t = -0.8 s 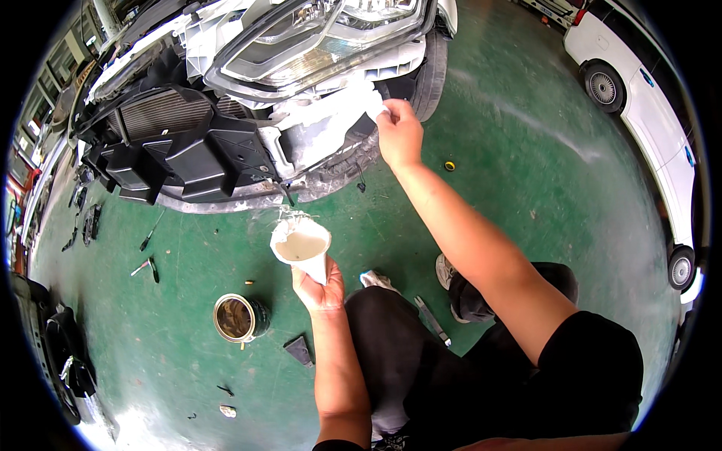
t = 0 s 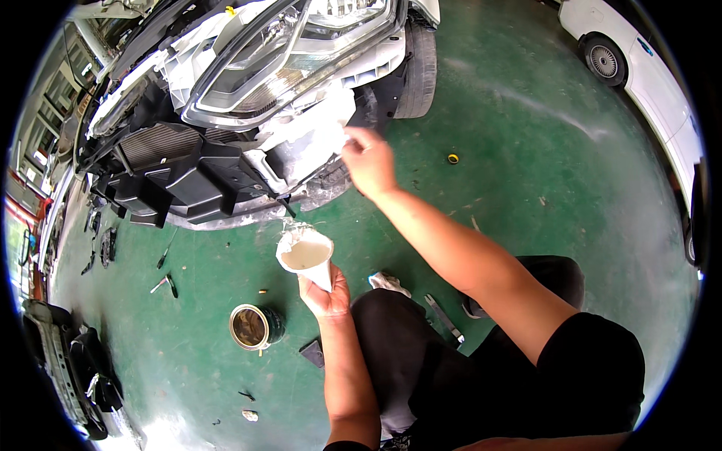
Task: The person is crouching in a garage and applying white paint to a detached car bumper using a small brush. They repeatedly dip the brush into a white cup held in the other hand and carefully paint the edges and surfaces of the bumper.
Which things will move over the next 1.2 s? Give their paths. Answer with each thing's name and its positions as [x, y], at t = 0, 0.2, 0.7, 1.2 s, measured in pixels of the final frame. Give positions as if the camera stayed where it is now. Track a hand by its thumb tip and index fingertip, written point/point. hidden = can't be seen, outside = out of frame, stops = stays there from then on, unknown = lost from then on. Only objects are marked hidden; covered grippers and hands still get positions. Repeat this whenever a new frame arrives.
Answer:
white paper cup with plastic liner: [307, 255] [307, 255] [293, 273] [291, 319]
small white wipe applicator: [337, 139] [362, 107] [340, 119] [340, 159]
left hand: [299, 263]/[303, 252] [299, 263]/[302, 252] [286, 281]/[289, 270] [257, 331]/[273, 292]
right hand: [346, 141]/[346, 129] [367, 114]/[370, 105] [343, 130]/[349, 118] [341, 163]/[346, 154]

